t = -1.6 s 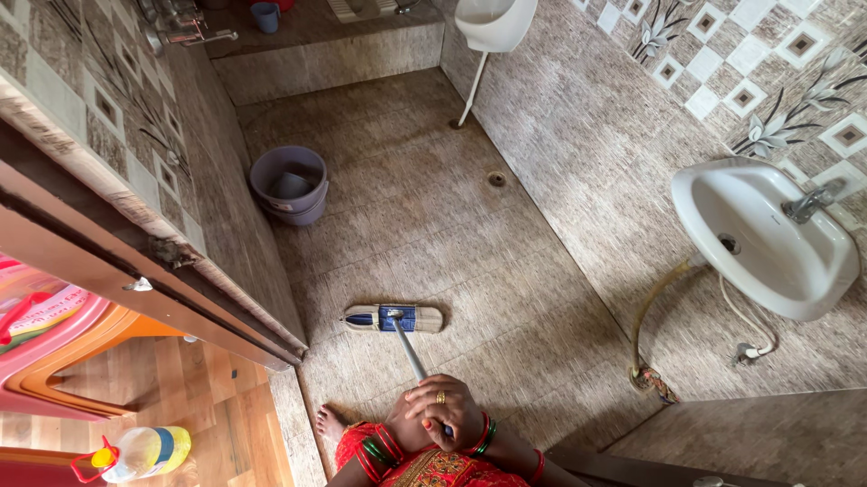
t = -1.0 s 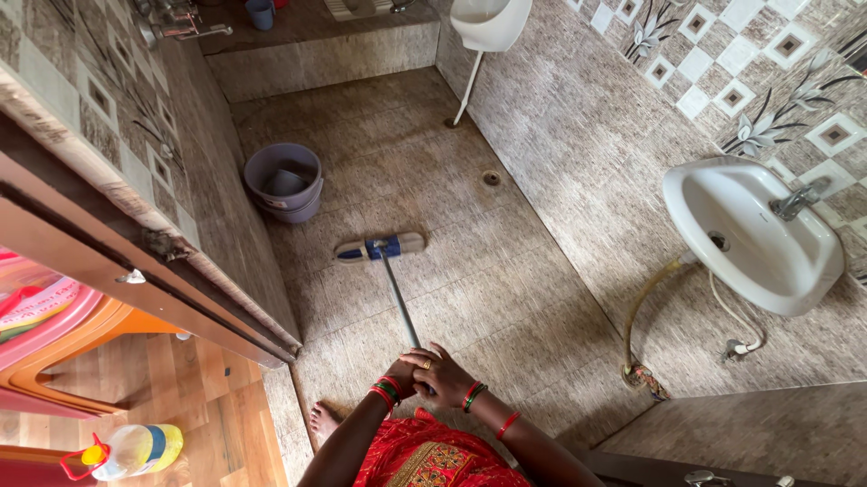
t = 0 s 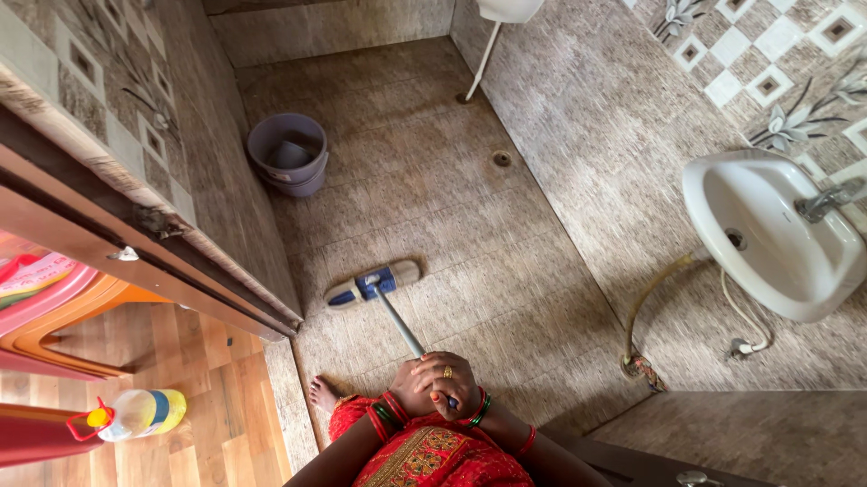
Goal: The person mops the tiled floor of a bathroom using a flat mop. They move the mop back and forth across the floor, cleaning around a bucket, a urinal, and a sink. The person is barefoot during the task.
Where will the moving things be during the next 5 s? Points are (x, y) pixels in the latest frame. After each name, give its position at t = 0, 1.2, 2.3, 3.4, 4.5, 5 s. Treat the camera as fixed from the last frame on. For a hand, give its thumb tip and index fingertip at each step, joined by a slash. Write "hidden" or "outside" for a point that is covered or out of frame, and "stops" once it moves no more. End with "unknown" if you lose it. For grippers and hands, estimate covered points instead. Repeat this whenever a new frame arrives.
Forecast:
flat mop with blue head and grey handle: (387, 307) (388, 331) (382, 315) (379, 280) (390, 321) (393, 285)
left hand: (445, 388)/(437, 388) (444, 410)/(444, 405) (430, 393)/(432, 387) (417, 366)/(419, 342) (419, 389)/(424, 383) (413, 368)/(419, 356)
right hand: (432, 393)/(435, 393) (416, 419)/(420, 419) (410, 392)/(425, 390) (398, 366)/(402, 363) (388, 370)/(389, 373) (389, 363)/(392, 361)

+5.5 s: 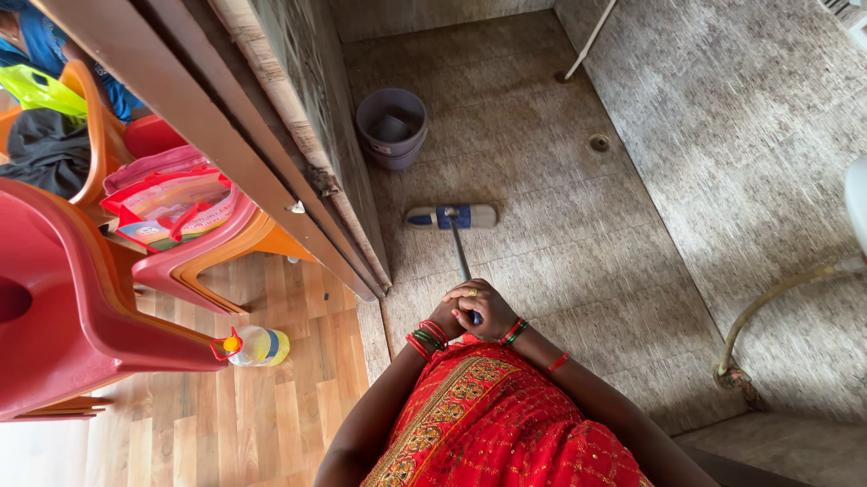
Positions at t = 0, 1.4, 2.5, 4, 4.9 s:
flat mop with blue head and grey handle: (457, 239) (501, 248) (479, 269) (488, 270) (506, 273)
left hand: (474, 315)/(480, 308) (554, 326)/(548, 316) (545, 351)/(539, 347) (526, 349)/(526, 337) (537, 356)/(540, 351)
right hand: (455, 313)/(458, 311) (552, 335)/(559, 336) (545, 364)/(548, 363) (523, 353)/(525, 355) (535, 326)/(544, 331)

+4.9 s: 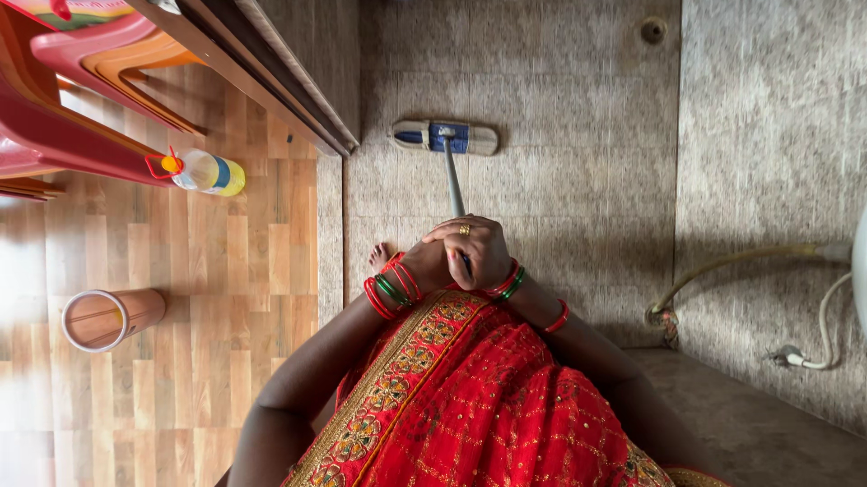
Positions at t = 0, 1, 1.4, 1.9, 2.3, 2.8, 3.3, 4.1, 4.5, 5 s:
flat mop with blue head and grey handle: (450, 162) (457, 162) (465, 197) (472, 153) (470, 144) (475, 186) (480, 118) (485, 133) (478, 144) (466, 90)
left hand: (461, 257)/(468, 251) (444, 279)/(446, 275) (457, 299)/(468, 287) (458, 262)/(471, 237) (465, 266)/(469, 257) (500, 284)/(512, 275) (482, 239)/(488, 233) (528, 235)/(527, 229) (520, 249)/(525, 240) (479, 219)/(483, 210)
right hand: (446, 250)/(456, 255) (422, 288)/(420, 264) (444, 310)/(431, 296) (436, 278)/(431, 246) (447, 269)/(445, 243) (491, 276)/(473, 266) (485, 227)/(468, 216) (529, 233)/(502, 218) (530, 250)/(498, 237) (479, 217)/(471, 190)

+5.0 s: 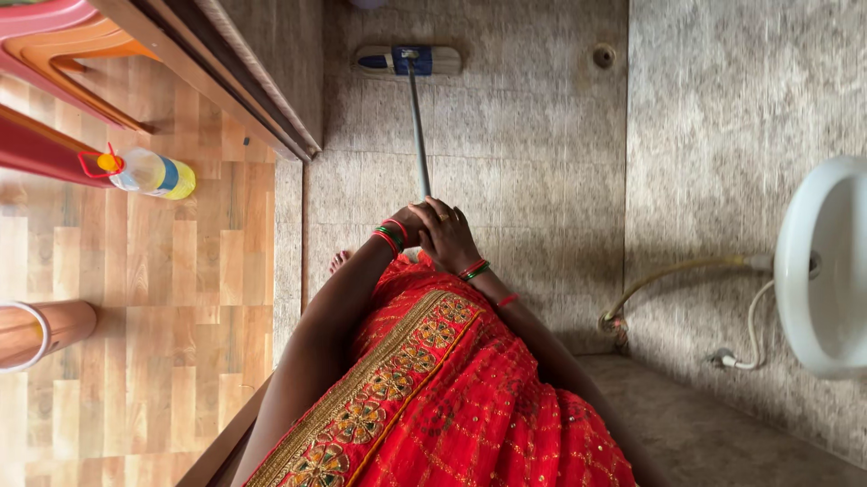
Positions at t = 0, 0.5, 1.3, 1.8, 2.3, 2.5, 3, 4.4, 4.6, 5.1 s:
flat mop with blue head and grey handle: (415, 101) (398, 149) (393, 120) (381, 161) (378, 182) (387, 184) (401, 127) (418, 126) (418, 121) (413, 147)
left hand: (430, 231)/(434, 223) (470, 264)/(479, 250) (451, 239)/(457, 234) (451, 256)/(456, 246) (461, 280)/(463, 271) (457, 282)/(460, 273) (428, 243)/(433, 237) (408, 245)/(414, 243) (413, 247)/(424, 238) (415, 255)/(423, 250)
right hand: (422, 231)/(415, 204) (452, 251)/(434, 228) (435, 239)/(426, 220) (424, 257)/(410, 238) (439, 282)/(425, 277) (434, 293)/(416, 284) (399, 250)/(395, 222) (384, 246)/(373, 224) (388, 248)/(379, 227) (384, 254)/(377, 232)

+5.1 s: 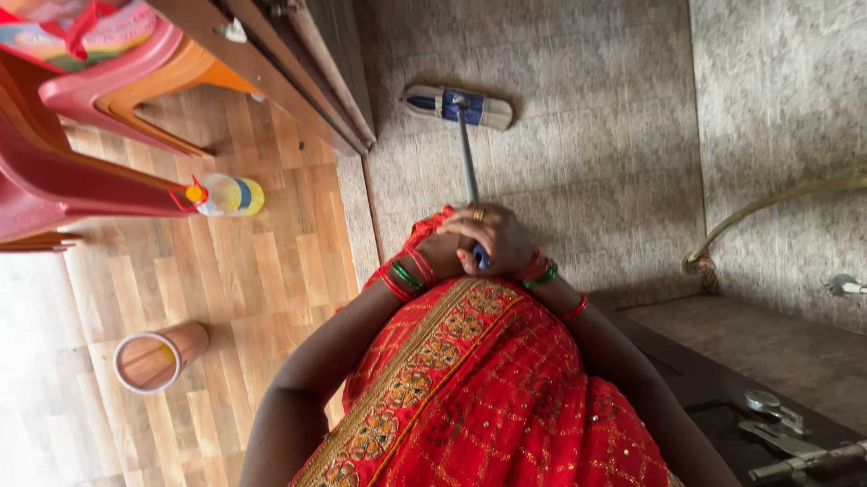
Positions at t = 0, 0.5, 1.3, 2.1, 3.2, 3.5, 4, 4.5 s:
flat mop with blue head and grey handle: (465, 137) (461, 81) (461, 131) (473, 89) (482, 99) (484, 84) (453, 127) (479, 78)
left hand: (478, 246)/(485, 240) (443, 207)/(451, 202) (470, 225)/(482, 216) (467, 216)/(472, 213) (483, 213)/(488, 208) (478, 209)/(483, 201) (512, 223)/(509, 219) (512, 178)/(510, 171)
right hand: (458, 250)/(446, 229) (438, 197)/(427, 171) (454, 201)/(439, 185) (460, 213)/(444, 186) (471, 201)/(458, 179) (471, 206)/(457, 178) (494, 212)/(477, 197) (506, 167)/(491, 146)

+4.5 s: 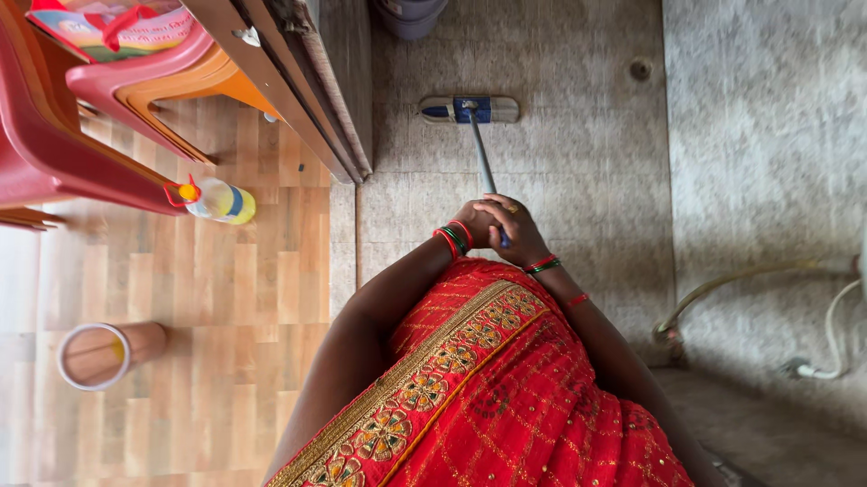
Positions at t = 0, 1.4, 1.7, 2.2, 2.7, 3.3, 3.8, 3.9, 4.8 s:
flat mop with blue head and grey handle: (478, 138) (468, 126) (469, 122) (468, 168) (467, 153) (473, 121) (467, 169) (468, 169) (477, 140)
left hand: (497, 234)/(496, 227) (503, 223)/(501, 221) (490, 235)/(491, 228) (478, 259)/(484, 248) (478, 252)/(488, 245) (464, 238)/(469, 236) (464, 259)/(472, 256) (464, 261)/(473, 258) (460, 244)/(466, 242)
right hand: (492, 227)/(480, 205) (514, 219)/(497, 197) (497, 229)/(479, 208) (476, 243)/(456, 223) (469, 240)/(453, 232) (460, 232)/(443, 215) (457, 247)/(440, 226) (457, 247)/(441, 229) (452, 235)/(439, 213)

